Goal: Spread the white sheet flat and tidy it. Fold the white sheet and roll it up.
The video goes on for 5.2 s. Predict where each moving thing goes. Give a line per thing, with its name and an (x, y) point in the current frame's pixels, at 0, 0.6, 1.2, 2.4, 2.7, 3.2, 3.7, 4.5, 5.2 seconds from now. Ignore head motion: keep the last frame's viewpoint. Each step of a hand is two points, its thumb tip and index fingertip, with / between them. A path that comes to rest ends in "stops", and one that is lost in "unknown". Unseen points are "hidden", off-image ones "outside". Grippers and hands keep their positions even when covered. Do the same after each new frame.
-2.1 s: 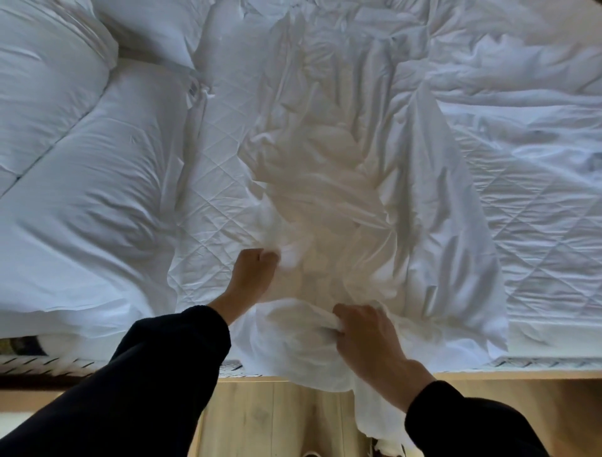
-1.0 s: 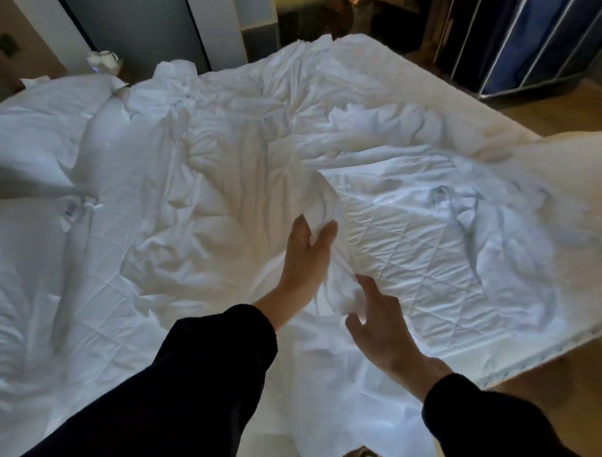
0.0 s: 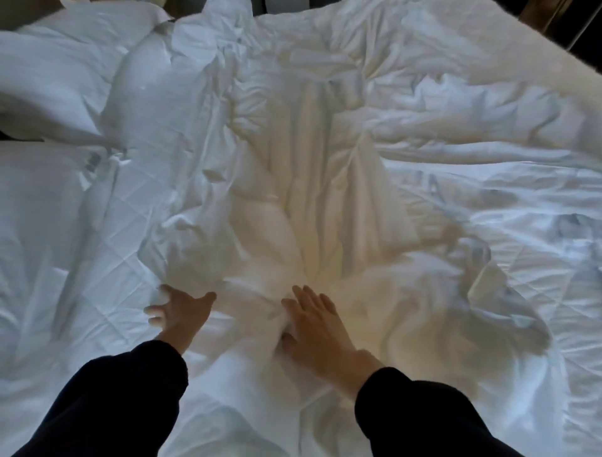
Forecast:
white sheet: (315, 217) (269, 172) (319, 126) (319, 88) (338, 123) (335, 173) (343, 186) (334, 163) (334, 163)
left hand: (215, 296)/(157, 290) (228, 221)/(233, 220) (276, 184)/(287, 185) (320, 121)/(316, 118) (338, 186)/(354, 156) (326, 259)/(321, 231) (324, 249)/(320, 233) unknown
right hand: (283, 328)/(281, 292) (235, 256)/(238, 251) (268, 184)/(288, 190) (343, 170)/(346, 154) (370, 220)/(399, 191) (346, 255)/(357, 232) (342, 269)/(346, 256) unknown

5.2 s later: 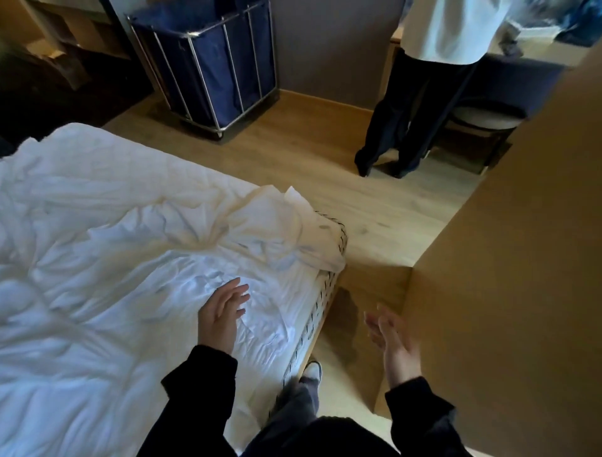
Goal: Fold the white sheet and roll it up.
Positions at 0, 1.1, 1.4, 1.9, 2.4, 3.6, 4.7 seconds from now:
left hand: (240, 295)/(243, 282) (328, 99)/(324, 103) (309, 76)/(308, 71) (263, 52)/(260, 50) (198, 28)/(195, 26) (10, 24)/(5, 21) outside
right hand: (380, 319)/(374, 306) (413, 98)/(408, 97) (378, 68)/(374, 67) (313, 33)/(309, 33) (233, 17)/(229, 14) (34, 9)/(30, 12) outside

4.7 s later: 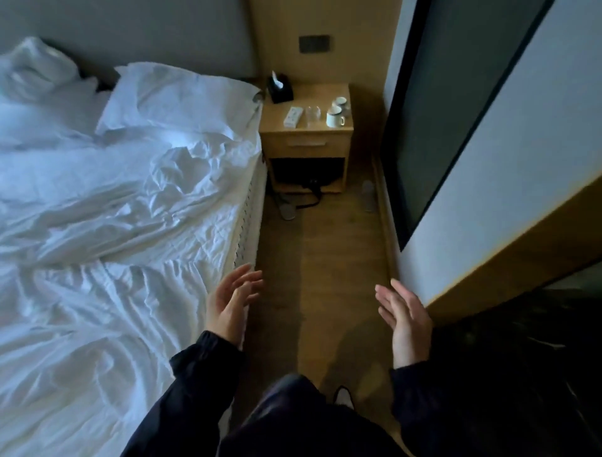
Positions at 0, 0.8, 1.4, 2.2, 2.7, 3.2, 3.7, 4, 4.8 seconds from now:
white sheet: (94, 245) (94, 245) (94, 245) (94, 245) (86, 238) (88, 250) (104, 245) (120, 234) (129, 235)
left hand: (252, 281)/(253, 265) (239, 100)/(236, 104) (156, 103)/(147, 105) (140, 176)/(133, 183) (155, 182)/(152, 203) (166, 213)/(157, 219) (173, 242)/(153, 256) (175, 202)/(158, 219) (196, 213)/(203, 216)
right hand: (391, 292)/(388, 280) (314, 95)/(309, 91) (187, 84)/(182, 86) (159, 179)/(148, 171) (167, 173)/(170, 180) (161, 184)/(156, 184) (179, 202)/(183, 204) (196, 213)/(200, 214) (197, 181)/(197, 186)

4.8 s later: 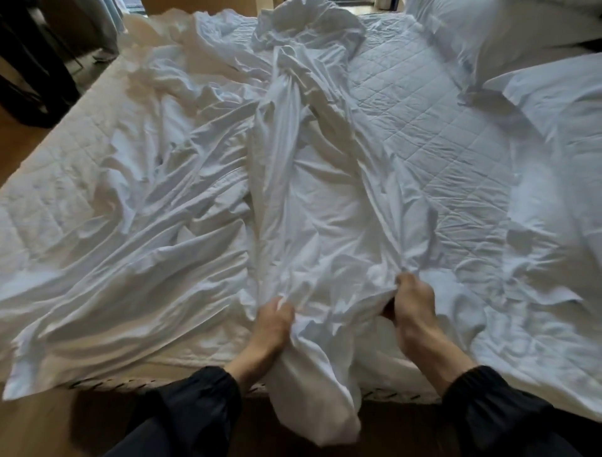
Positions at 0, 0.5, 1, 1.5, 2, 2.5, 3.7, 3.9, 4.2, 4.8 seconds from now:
white sheet: (310, 188) (312, 179) (308, 168) (320, 167) (320, 172) (319, 174) (314, 171) (310, 172) (304, 171) (298, 172)
left hand: (296, 299)/(294, 316) (350, 324)/(334, 250) (313, 254)/(315, 238) (286, 231)/(288, 217) (318, 263)/(310, 270) (370, 340)/(361, 293) (326, 243)/(326, 251) (321, 246)/(318, 253) (324, 268)/(324, 265) (300, 259)/(310, 244)
right hand: (396, 276)/(380, 279) (368, 245)/(362, 239) (388, 276)/(391, 267) (532, 312)/(548, 293) (420, 339)/(444, 340) (432, 274)/(407, 269) (350, 274)/(343, 289) (340, 281)/(337, 288) (329, 269)/(311, 266) (323, 256)/(309, 258)

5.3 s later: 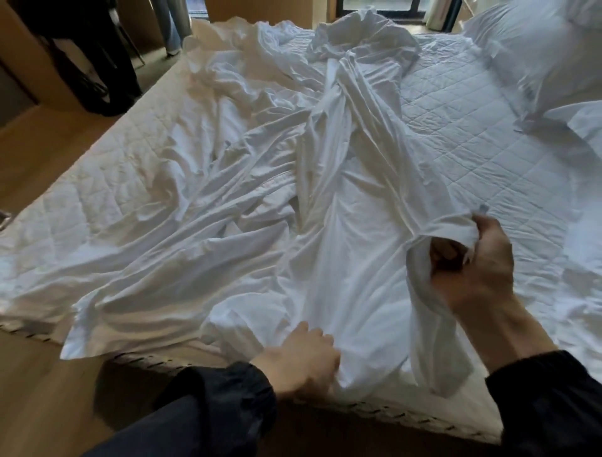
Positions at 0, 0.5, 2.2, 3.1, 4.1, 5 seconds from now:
white sheet: (334, 188) (391, 208) (418, 229) (388, 203) (377, 162) (343, 153)
left hand: (327, 378)/(318, 374) (458, 266)/(469, 270) (412, 367)/(398, 355) (418, 299)/(405, 272) (370, 218)/(359, 228) (249, 208)/(256, 209)
right hand: (455, 206)/(464, 220) (541, 264)/(524, 257) outside (466, 296)/(473, 284) (354, 257)/(360, 259) (303, 219)/(296, 205)

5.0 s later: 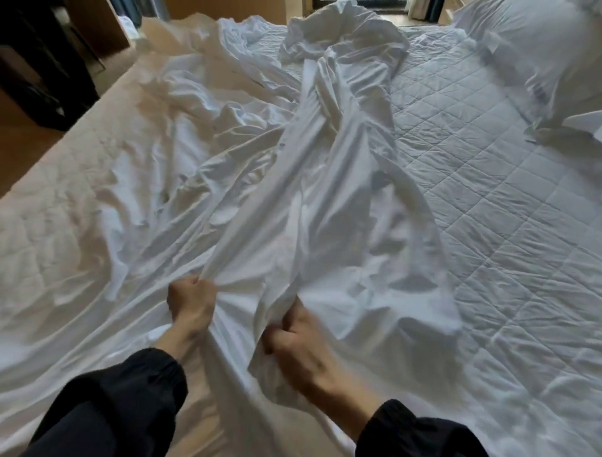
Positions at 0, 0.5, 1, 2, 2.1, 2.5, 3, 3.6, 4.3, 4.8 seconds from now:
white sheet: (325, 207) (308, 213) (298, 242) (263, 381) (258, 383) (242, 411) (248, 410) (228, 432) (247, 383) (265, 343)
left hand: (202, 283)/(210, 287) (254, 300)/(249, 300) (228, 342)/(214, 327) outside outside outside outside outside outside outside
right hand: (268, 334)/(258, 303) (213, 384)/(215, 355) (242, 409)/(244, 372) outside outside outside outside outside outside (323, 446)/(350, 410)

